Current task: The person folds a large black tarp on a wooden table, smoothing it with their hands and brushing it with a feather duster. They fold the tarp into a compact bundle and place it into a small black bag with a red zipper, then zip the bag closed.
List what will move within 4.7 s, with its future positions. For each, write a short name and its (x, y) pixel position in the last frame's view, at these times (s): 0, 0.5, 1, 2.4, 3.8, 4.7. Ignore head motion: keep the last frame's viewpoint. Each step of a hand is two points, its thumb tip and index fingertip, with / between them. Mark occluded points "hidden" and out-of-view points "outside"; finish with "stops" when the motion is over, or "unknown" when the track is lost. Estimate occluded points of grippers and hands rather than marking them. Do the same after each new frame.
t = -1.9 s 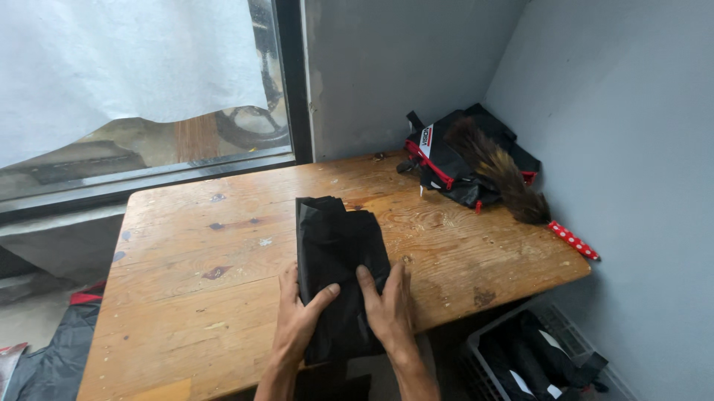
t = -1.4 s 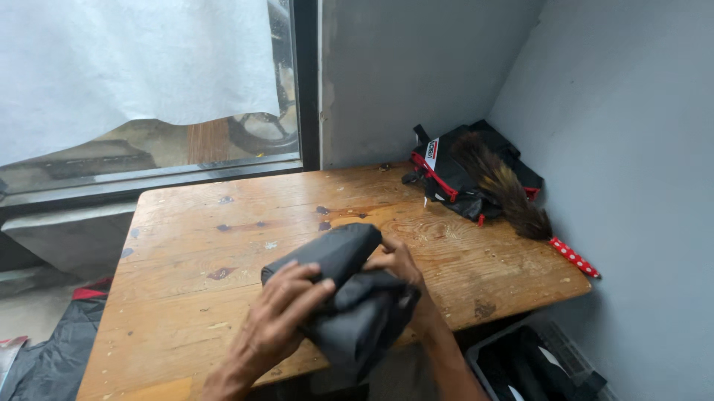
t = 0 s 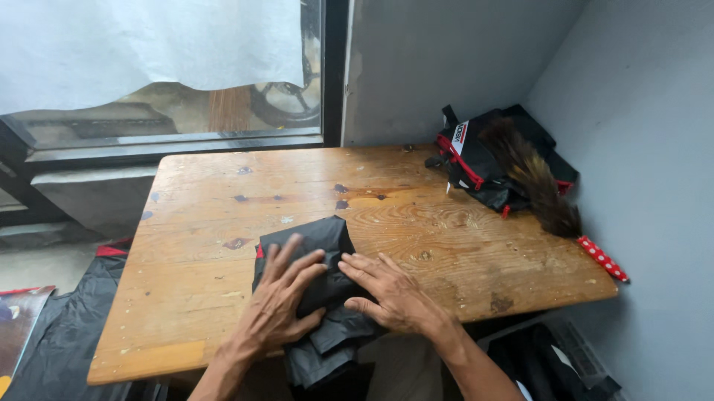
black folded tarp: (317, 292) (314, 284) (322, 290) (321, 272) stops
left hand: (325, 316)/(326, 275) (324, 323)/(296, 261) (308, 302)/(303, 262) (306, 248)/(306, 238) (294, 231)/(304, 236) (311, 259)/(311, 245)
right hand: (349, 310)/(340, 271) (337, 285)/(347, 250) (393, 322)/(373, 293) (334, 282)/(338, 280) (363, 335)/(340, 317) (336, 325)/(327, 316)

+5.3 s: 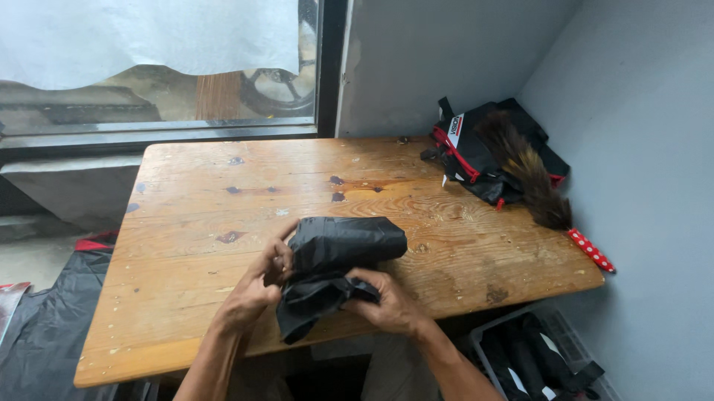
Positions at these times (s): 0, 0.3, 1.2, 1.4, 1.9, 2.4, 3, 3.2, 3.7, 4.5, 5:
black folded tarp: (335, 267) (340, 265) (332, 290) (332, 283) (311, 295) (327, 287) (326, 286) (322, 282) (322, 278) (346, 270) (371, 264)
left hand: (282, 297)/(287, 275) (303, 333)/(301, 286) (324, 346)/(329, 323) (252, 363)/(271, 319) (209, 352)/(160, 335) (230, 329)/(214, 324) (233, 367)/(216, 375) (268, 351)/(252, 368) (240, 315)/(210, 333) (254, 320)/(218, 303) (317, 298)/(236, 291)
right hand: (344, 309)/(344, 304) (344, 309)/(343, 304) (382, 264)/(364, 240) (396, 246)/(409, 212) (404, 262)/(386, 237) (365, 276)/(369, 236) (366, 279)/(326, 263) (356, 285)/(326, 265) (316, 293)/(326, 267) (277, 269)/(323, 254) (306, 259)/(330, 252)

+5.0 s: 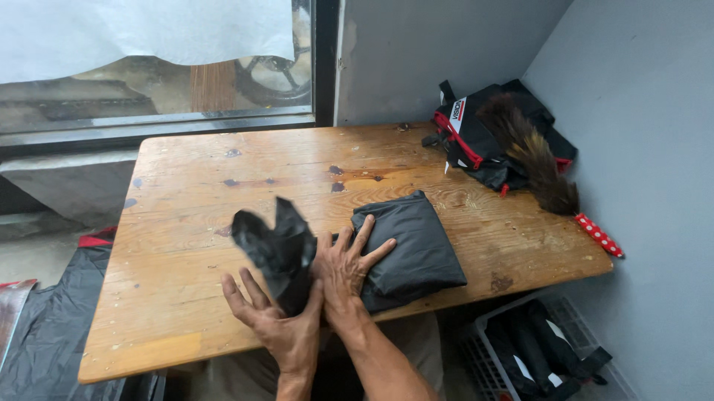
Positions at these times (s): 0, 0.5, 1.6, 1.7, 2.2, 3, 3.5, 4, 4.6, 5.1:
black folded tarp: (374, 256) (379, 257) (382, 265) (379, 262) (367, 253) (363, 263) (361, 281) (369, 289) (368, 284) (373, 293)
left hand: (320, 292)/(237, 287) (307, 309)/(322, 258) (370, 337)/(390, 279) (372, 336)/(387, 280) (394, 330)/(376, 277) (375, 314)/(354, 284) (302, 280)/(293, 264) (343, 289)/(310, 261) (348, 306)/(324, 270) (334, 310)/(326, 276)
right hand: (308, 252)/(332, 245) (356, 283)/(334, 237) (418, 271)/(454, 246) (412, 275)/(451, 240) (404, 282)/(413, 236) (408, 299)/(388, 266) (360, 356)/(355, 337) (401, 346)/(410, 310) (409, 314)/(421, 271) (410, 308)/(417, 265)

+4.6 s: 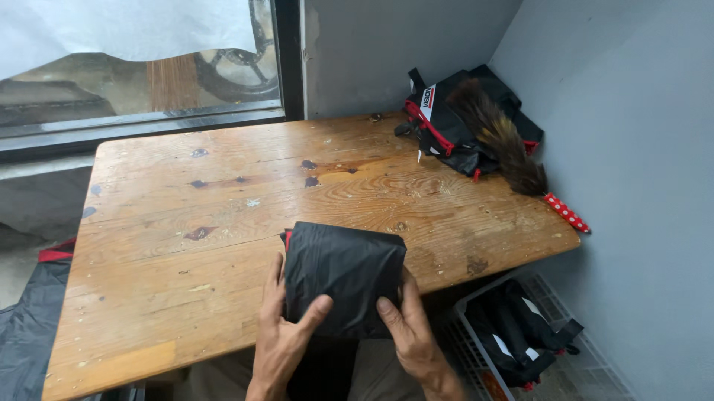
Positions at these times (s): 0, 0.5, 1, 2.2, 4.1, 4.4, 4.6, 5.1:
black folded tarp: (343, 278) (347, 287) (342, 287) (329, 270) hidden (342, 239) (335, 258) (328, 276)
black pouch with red zipper: (444, 109) (444, 109) (444, 109) (444, 109) (448, 106) (418, 50) (276, 65) (213, 213)
left hand: (323, 302)/(297, 268) (308, 307)/(300, 274) (294, 286)/(308, 310) (299, 282)/(289, 243) unknown
right hand: (383, 305)/(394, 261) (383, 299)/(390, 256) (382, 280)/(392, 254) (361, 242)/(374, 247) (446, 152)/(451, 145) (447, 61)/(449, 61) (334, 127)/(329, 118) (300, 215)/(309, 184)

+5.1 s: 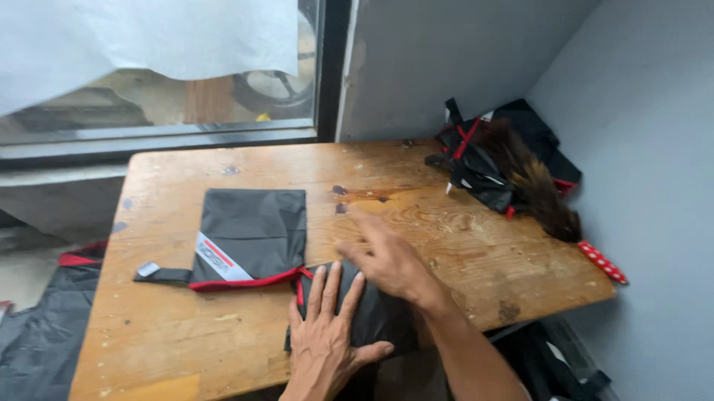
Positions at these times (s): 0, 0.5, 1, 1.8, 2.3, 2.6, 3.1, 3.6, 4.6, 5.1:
black folded tarp: (359, 312) (361, 324) (382, 335) (366, 373) (370, 388) outside outside outside (398, 398) (393, 379)
black pouch with red zipper: (252, 236) (252, 236) (252, 236) (252, 236) (252, 236) (252, 236) (252, 236) (252, 238) (349, 301) (362, 296)
left hand: (393, 354)/(361, 282) (381, 362)/(306, 338) (368, 351)/(330, 316) (350, 323)/(346, 320) (315, 355)/(290, 323) (306, 358)/(320, 351) (327, 373)/(358, 355) (232, 293)/(227, 289) (320, 365)/outside (360, 364)/(355, 353)
right hand: (342, 251)/(349, 215) (377, 305)/(396, 280) (409, 316)/(429, 308) (390, 396)/(376, 331) outside/(384, 351) outside/(361, 370) outside/(367, 377) outside/(352, 379) outside/(419, 372) outside/(405, 360)

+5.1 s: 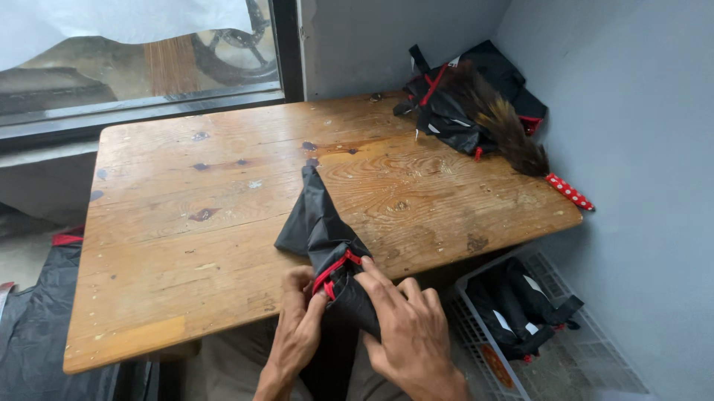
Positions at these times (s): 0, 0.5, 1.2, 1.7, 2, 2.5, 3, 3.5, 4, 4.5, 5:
black folded tarp: (351, 301) (346, 300) (393, 262) (399, 286) (406, 327) (371, 363) (342, 330) (342, 335) (351, 240) (332, 244) (336, 276)
black pouch with red zipper: (318, 232) (321, 224) (376, 183) (377, 193) (377, 218) (326, 261) (284, 261) (299, 272) (293, 255) (309, 280) (319, 297)
left hand: (324, 294)/(320, 286) (323, 294)/(320, 288) (355, 304)/(354, 299) (375, 275)/(377, 271) (390, 313)/(392, 304) (327, 320)/(302, 268) (281, 294)/(260, 266) (278, 338)/(281, 296) (333, 391)/(342, 352) (316, 318)/(295, 253) (343, 339)/(317, 282)
right hand: (368, 343)/(359, 282) (382, 322)/(359, 278) (392, 289)/(413, 251) (384, 302)/(416, 258) (399, 300)/(439, 265) (370, 324)/(403, 260) (364, 353)/(351, 296) (344, 302)/(351, 299) (349, 257)/(346, 233) (309, 353)/(337, 247) (332, 341)/(323, 313)

